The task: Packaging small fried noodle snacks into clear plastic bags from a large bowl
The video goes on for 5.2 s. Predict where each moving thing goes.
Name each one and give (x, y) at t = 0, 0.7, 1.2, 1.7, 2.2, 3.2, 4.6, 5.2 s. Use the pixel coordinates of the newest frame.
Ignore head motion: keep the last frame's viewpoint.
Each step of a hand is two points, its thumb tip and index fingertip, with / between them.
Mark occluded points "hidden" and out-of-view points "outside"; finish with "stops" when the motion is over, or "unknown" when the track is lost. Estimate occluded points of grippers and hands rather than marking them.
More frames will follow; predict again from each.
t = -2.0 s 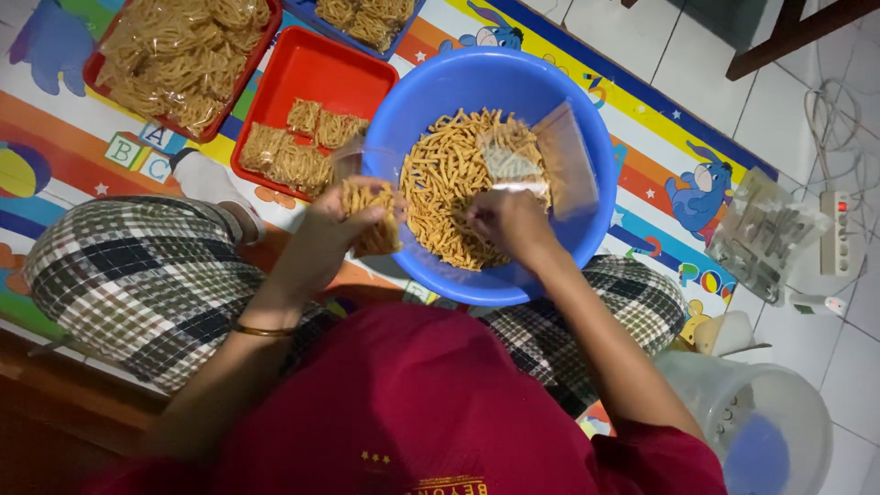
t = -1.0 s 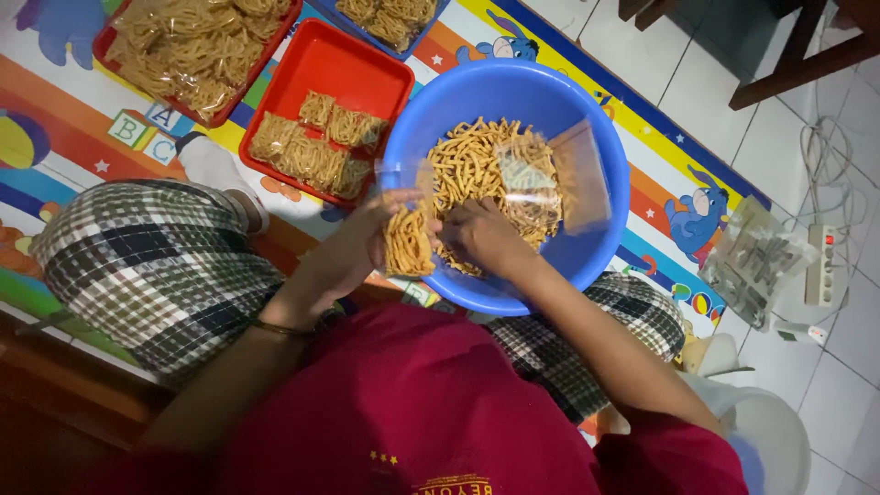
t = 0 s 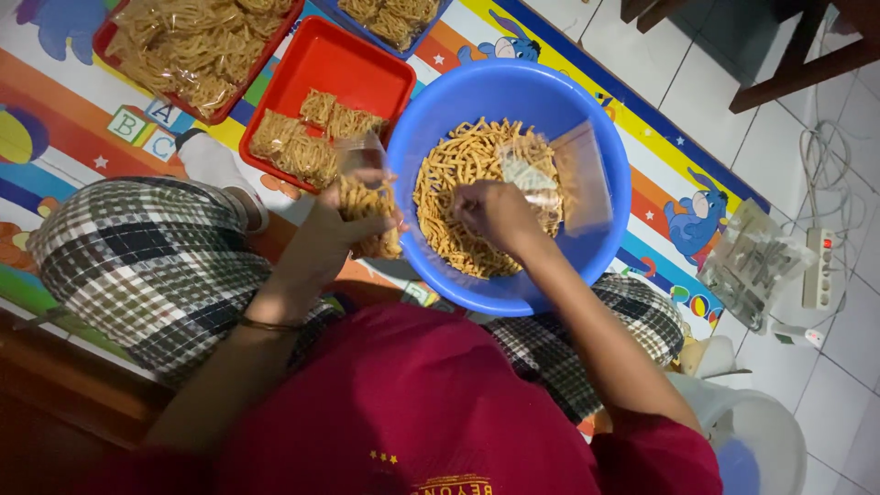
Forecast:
clear bag filled with noodle snacks: (369, 206) (412, 245) (427, 262) (429, 260) (433, 262) (438, 262) (373, 204) (402, 219)
left hand: (401, 222)/(391, 174) (428, 255)/(433, 217) (444, 276)/(453, 233) (441, 276)/(444, 237) (446, 281)/(442, 232) (448, 276)/(453, 238) (387, 204)/(384, 183) (408, 222)/(403, 195)
right hand: (461, 215)/(458, 212) (472, 162)/(477, 148) (470, 180)/(484, 170) (459, 232)/(473, 226) (459, 242)/(472, 240) (497, 258)/(499, 245) (427, 194)/(424, 179) (482, 162)/(475, 144)

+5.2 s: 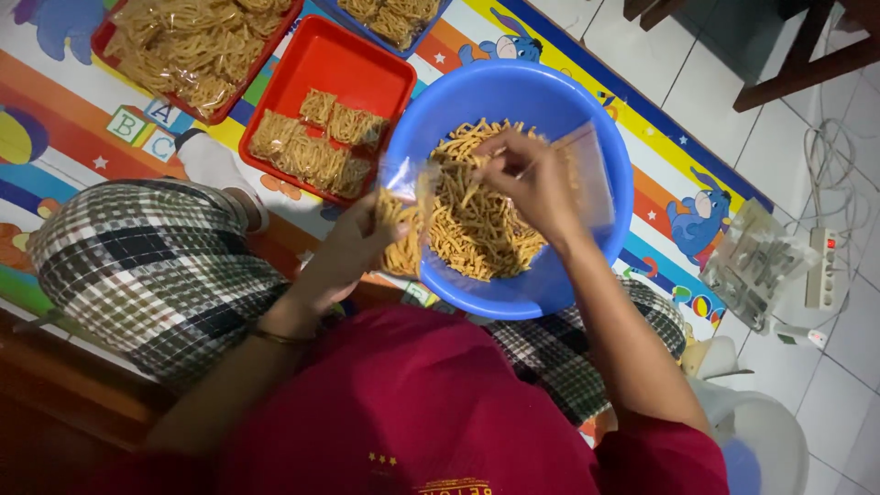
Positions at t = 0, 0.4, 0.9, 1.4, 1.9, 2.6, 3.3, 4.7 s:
clear bag filled with noodle snacks: (401, 224) (418, 245) (424, 253) (429, 256) (428, 256) (435, 271) (462, 298) (452, 314)
left hand: (407, 228)/(403, 200) (431, 256)/(438, 221) (438, 260)/(436, 226) (442, 263)/(445, 233) (442, 259)/(441, 226) (452, 283)/(454, 250) (475, 302)/(478, 252) (459, 292)/(471, 282)
right hand: (481, 167)/(474, 148) (436, 197)/(448, 182) (451, 221)/(456, 213) (457, 220)/(464, 211) (448, 232)/(446, 226) (473, 265)/(474, 264) (478, 272)/(469, 267) (473, 314)/(464, 295)

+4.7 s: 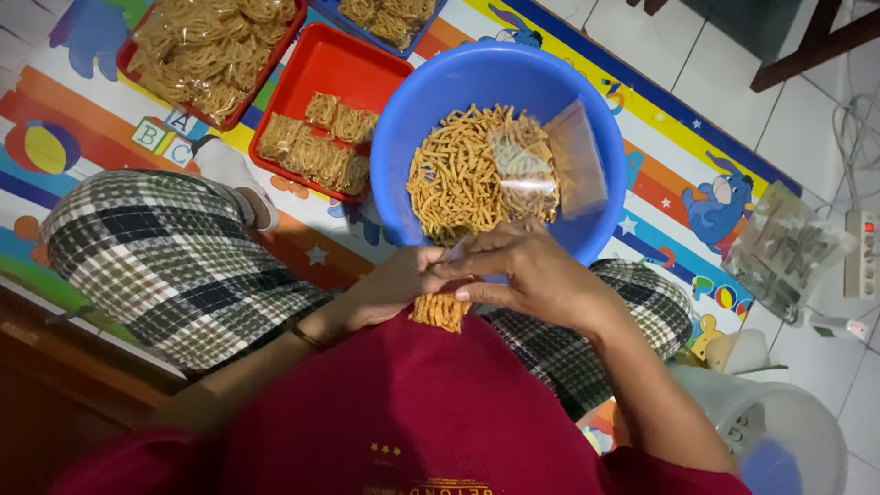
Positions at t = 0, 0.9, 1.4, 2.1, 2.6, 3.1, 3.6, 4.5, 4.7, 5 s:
clear bag filled with noodle snacks: (443, 300) (446, 295) (456, 270) (457, 278) (481, 309) (477, 304) (460, 308) stops
left hand: (453, 279)/(466, 271) (454, 278)/(450, 284) (469, 241)/(476, 250) (464, 252)/(470, 228) (498, 283)/(524, 272) (493, 271)/(478, 277) (473, 272)/(465, 280) (456, 276)/(468, 270) (455, 281)/(466, 277) (454, 274)/(464, 275)
right hand: (457, 294)/(451, 279) (455, 273)/(457, 277) (479, 230)/(461, 210) (478, 230)/(493, 230) (572, 241)/(574, 248) (695, 339)/(710, 302) (478, 286)/(478, 271) (659, 289)/(685, 313) (672, 323)/(655, 317) (579, 385)/(589, 372)

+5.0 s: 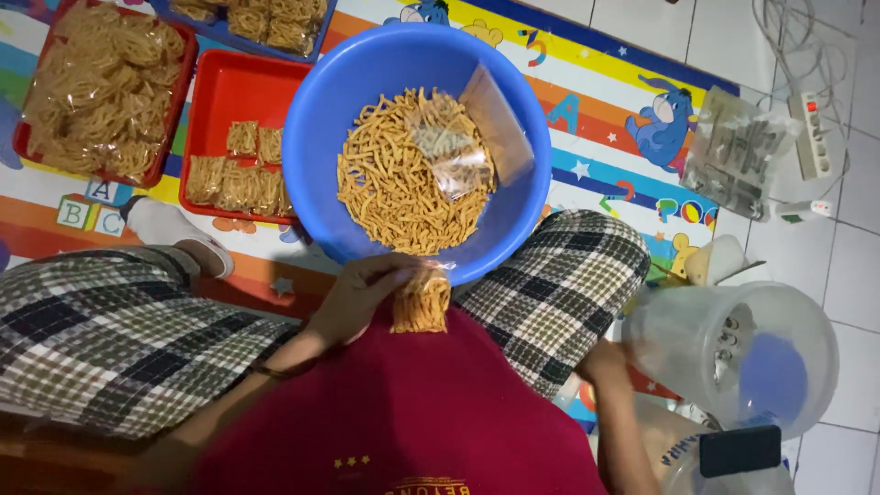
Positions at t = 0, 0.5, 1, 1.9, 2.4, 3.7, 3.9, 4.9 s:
clear bag filled with noodle snacks: (421, 300) (430, 301) (425, 303) (421, 293) (415, 289) (233, 128) (244, 136) (219, 131)
left hand: (409, 270)/(420, 268) (413, 273)/(432, 267) (406, 276)/(420, 279) (408, 294)/(397, 286) (404, 272)/(389, 265) (219, 117)/(203, 107) (229, 135)/(209, 113) (271, 9)/outside
right hand: (581, 339)/(587, 323) (455, 293)/(461, 242) (445, 288)/(439, 281) (494, 261)/(487, 248) (457, 270)/(461, 225) (579, 241)/(590, 221) (595, 248)/(608, 226) (452, 117)/(445, 81)

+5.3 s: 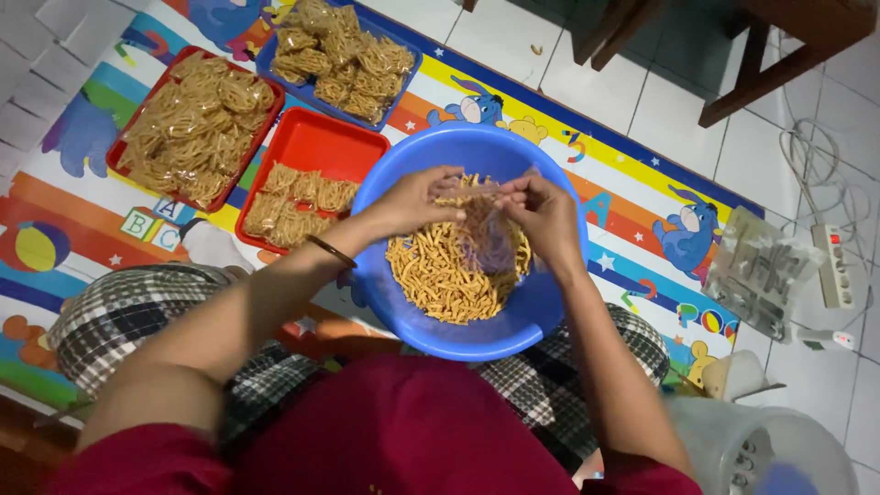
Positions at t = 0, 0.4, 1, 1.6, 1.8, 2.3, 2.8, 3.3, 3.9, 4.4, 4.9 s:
small clear plastic bag: (483, 231) (472, 228) (417, 231) (442, 263) (455, 252) (443, 263) (429, 220) (423, 234) (433, 229) (428, 244) (457, 254)
spare clear plastic bags: (490, 237) (488, 225) (515, 223) (526, 203) stops
pinch of fried noodle sticks: hidden hidden hidden hidden hidden hidden hidden hidden hidden (461, 267) (482, 239)
left hand: (460, 218)/(460, 168) (466, 214)/(458, 209) (429, 211)/(421, 214) (442, 246)/(445, 219) (439, 240)/(450, 222) (444, 243)/(454, 246) (425, 221)/(425, 223) (408, 229)/(412, 229) (408, 224)/(427, 230) (411, 232)/(428, 231) (443, 259)/(446, 251)
right hand: (504, 207)/(503, 189) (496, 212)/(507, 190) (521, 202)/(522, 179) (458, 233)/(461, 202) (457, 231)/(462, 204) (462, 224)/(470, 202) (464, 310)/(447, 293) (446, 288)/(418, 284) (444, 286)/(429, 280) (466, 288)/(458, 274) (469, 259)/(477, 240)

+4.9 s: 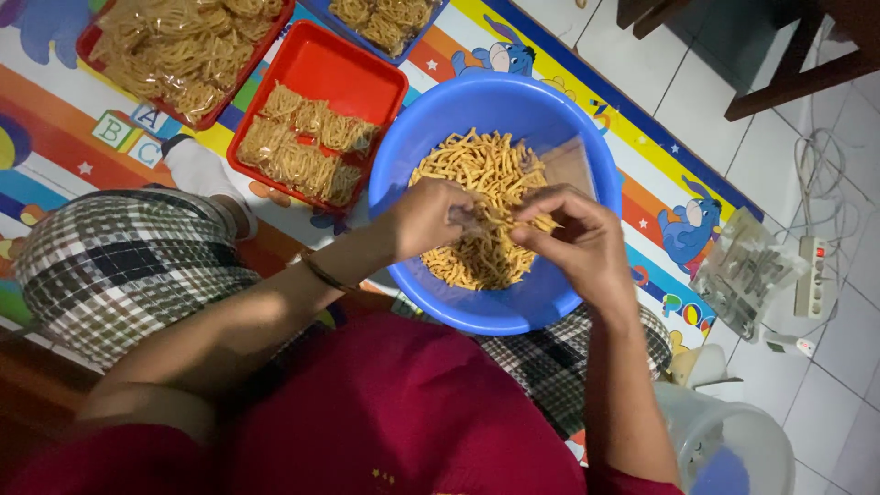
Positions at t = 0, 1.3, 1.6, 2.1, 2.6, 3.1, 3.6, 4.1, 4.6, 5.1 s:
small clear plastic bag: (477, 226) (473, 226) (474, 228) (474, 224) (472, 218) (478, 200) (476, 203) (472, 203) (470, 210) (477, 223)
pinch of fried noodle sticks: (525, 221) (483, 225) (484, 224) (481, 214) hidden hidden hidden hidden hidden hidden
pinch of fried noodle sticks: hidden hidden hidden hidden hidden hidden hidden hidden (499, 252) (512, 219)
left hand: (463, 229)/(468, 221) (465, 223)/(484, 199) (466, 224)/(480, 215) (473, 221)/(486, 200) (473, 227)/(487, 194) (457, 205)/(484, 183) (455, 212)/(479, 186) (453, 212)/(476, 189) (450, 214)/(475, 192) (461, 236)/(485, 207)
right hand: (506, 241)/(519, 221) (484, 240)/(483, 218) (489, 238)/(488, 212) (486, 229)/(482, 224) (483, 216)/(477, 215) (474, 263)/(464, 248) (473, 268)/(449, 244) (467, 263)/(452, 256) (494, 266)/(492, 247) (501, 239)/(512, 215)

